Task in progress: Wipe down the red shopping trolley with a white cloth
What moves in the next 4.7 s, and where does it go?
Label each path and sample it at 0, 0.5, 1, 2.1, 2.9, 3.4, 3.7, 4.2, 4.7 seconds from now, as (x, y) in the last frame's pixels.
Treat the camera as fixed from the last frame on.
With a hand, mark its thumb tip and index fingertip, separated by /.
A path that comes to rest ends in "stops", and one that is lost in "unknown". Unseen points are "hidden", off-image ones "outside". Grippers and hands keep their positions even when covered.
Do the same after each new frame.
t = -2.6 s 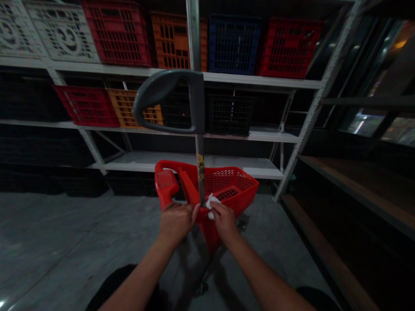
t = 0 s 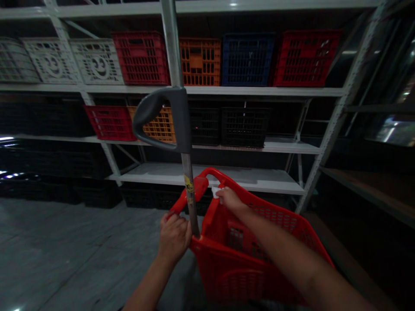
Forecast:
red shopping trolley: (250, 246) (247, 243) (248, 240) (249, 239) (247, 238) (250, 233) stops
white cloth: hidden hidden (210, 203) (217, 228) (259, 241) (246, 309) outside outside (243, 297)
left hand: (191, 222)/(189, 233) (192, 224)/(189, 235) (192, 223)/(190, 234) (197, 218)/(194, 227) (191, 216)/(193, 218) (250, 310)/(250, 291) outside outside (243, 271)/(240, 284)

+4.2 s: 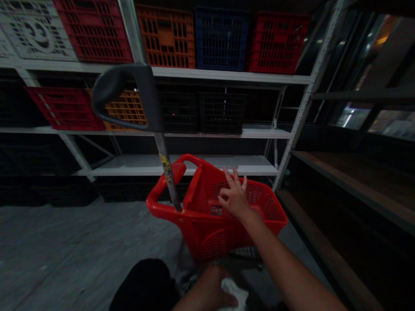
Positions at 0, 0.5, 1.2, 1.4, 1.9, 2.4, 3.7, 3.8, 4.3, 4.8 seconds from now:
white cloth: (235, 295) (214, 257) (221, 245) (219, 242) (213, 215) (216, 216) (232, 208) (217, 206) (238, 210) (219, 204)
left hand: (236, 307)/(242, 287) (215, 238)/(213, 249) (218, 243)/(220, 245) (213, 237)/(211, 241) (206, 212)/(204, 213) (174, 204)/(173, 202) (178, 195)/(175, 199) (178, 195)/(175, 199) (177, 194)/(173, 198) (182, 193)/(174, 195)
right hand: (221, 196)/(222, 199) (218, 257)/(219, 223) (232, 237)/(227, 231) (224, 241)/(228, 224) (210, 224)/(208, 217) (224, 216)/(216, 215) (230, 213)/(225, 209) (219, 211)/(212, 207) (241, 214)/(235, 212) (219, 210)/(215, 207)

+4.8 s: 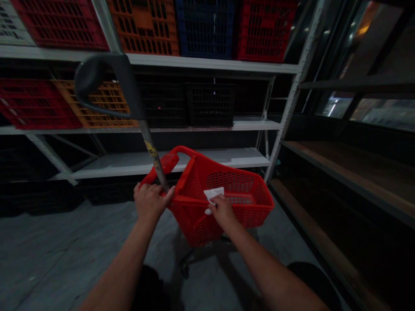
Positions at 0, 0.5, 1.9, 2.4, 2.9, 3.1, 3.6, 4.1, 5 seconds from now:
red shopping trolley: (211, 195) (211, 195) (209, 195) (208, 190) (202, 189) (200, 189) stops
white cloth: (213, 198) (209, 197) (241, 201) (242, 203) (233, 210) (231, 217) (228, 225) (222, 220) (244, 208)
left hand: (173, 189)/(166, 192) (173, 188)/(165, 191) (168, 185)/(158, 183) (215, 202)/(213, 199) (204, 198)/(202, 201) (200, 198)/(198, 201) (194, 197)/(192, 201) (194, 197)/(192, 200) (222, 215)/(219, 221)
right hand: (213, 204)/(209, 201) (210, 204)/(206, 197) (244, 207)/(239, 206) (244, 206)/(240, 205) (235, 217)/(229, 216) (233, 220)/(228, 219) (230, 225)/(226, 227) (222, 225)/(219, 226) (246, 218)/(242, 218)

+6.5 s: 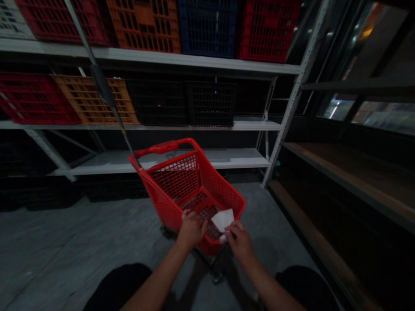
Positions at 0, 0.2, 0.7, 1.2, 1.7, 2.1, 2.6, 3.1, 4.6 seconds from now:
white cloth: (223, 221) (229, 215) (223, 222) (206, 238) (241, 204) (234, 205) (229, 205) (230, 225) (224, 214)
left hand: (207, 221)/(204, 228) (202, 225)/(199, 232) (198, 230)/(196, 238) (195, 232)/(193, 239) (188, 230)/(185, 237) (217, 229)/(212, 232) (222, 239)/(215, 245) (213, 247)/(206, 252) (205, 246)/(195, 251)
right hand: (229, 229)/(226, 229) (234, 221)/(230, 220) (230, 228)/(225, 233) (211, 251)/(205, 254) (249, 208)/(245, 208) (237, 215)/(234, 210) (233, 207)/(231, 208) (233, 235)/(231, 235) (225, 219)/(221, 216)

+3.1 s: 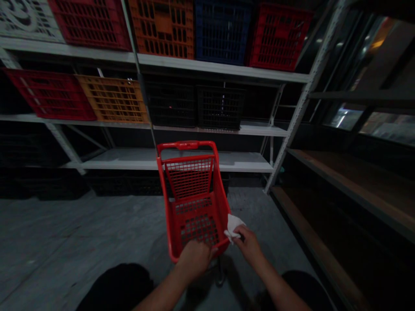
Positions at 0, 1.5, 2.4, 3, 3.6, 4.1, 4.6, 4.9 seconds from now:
red shopping trolley: (193, 200) (198, 199) (191, 196) (199, 197) (205, 196) (201, 197) (198, 198) (197, 198)
white cloth: (233, 226) (227, 215) (212, 204) (218, 204) (223, 200) (215, 205) (214, 203) (212, 202)
left hand: (216, 247)/(209, 252) (208, 245)/(198, 250) (209, 233)/(202, 236) (202, 240)/(198, 243) (199, 233)/(191, 241) (187, 238)/(180, 245) (187, 228)/(182, 229) (193, 218)/(188, 221)
right hand: (236, 237)/(233, 236) (229, 221)/(224, 217) (215, 210)/(207, 206) (217, 209)/(212, 206) (221, 203)/(218, 200) (214, 208)/(211, 203) (212, 206)/(208, 202) (213, 203)/(209, 199)

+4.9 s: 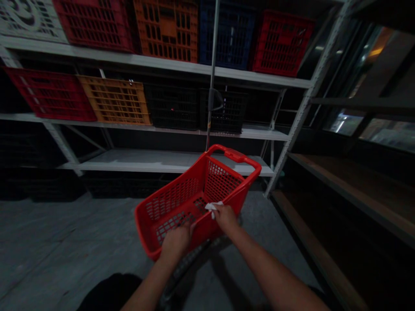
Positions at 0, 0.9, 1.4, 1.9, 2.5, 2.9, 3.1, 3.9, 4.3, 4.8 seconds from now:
red shopping trolley: (198, 203) (200, 205) (197, 202) (194, 200) (193, 199) (192, 198) (194, 195) (193, 195) (191, 196) (190, 198)
white cloth: (213, 207) (226, 199) (253, 180) (237, 186) (233, 186) (262, 180) (249, 191) (260, 186) (249, 185) (243, 184)
left hand: (194, 224)/(189, 227) (194, 222)/(188, 224) (185, 218)/(182, 221) (217, 201)/(210, 202) (209, 200)/(204, 204) (206, 201)/(200, 205) (221, 194)/(217, 197) (227, 192)/(220, 197) (217, 199)/(211, 201) (212, 203)/(206, 204)
right hand: (215, 209)/(210, 204) (227, 202)/(224, 197) (256, 182)/(253, 180) (239, 195)/(233, 188) (238, 196)/(230, 190) (267, 190)/(262, 179) (244, 198)/(246, 189) (262, 189)/(259, 185) (253, 187)/(247, 188) (241, 193)/(243, 197)

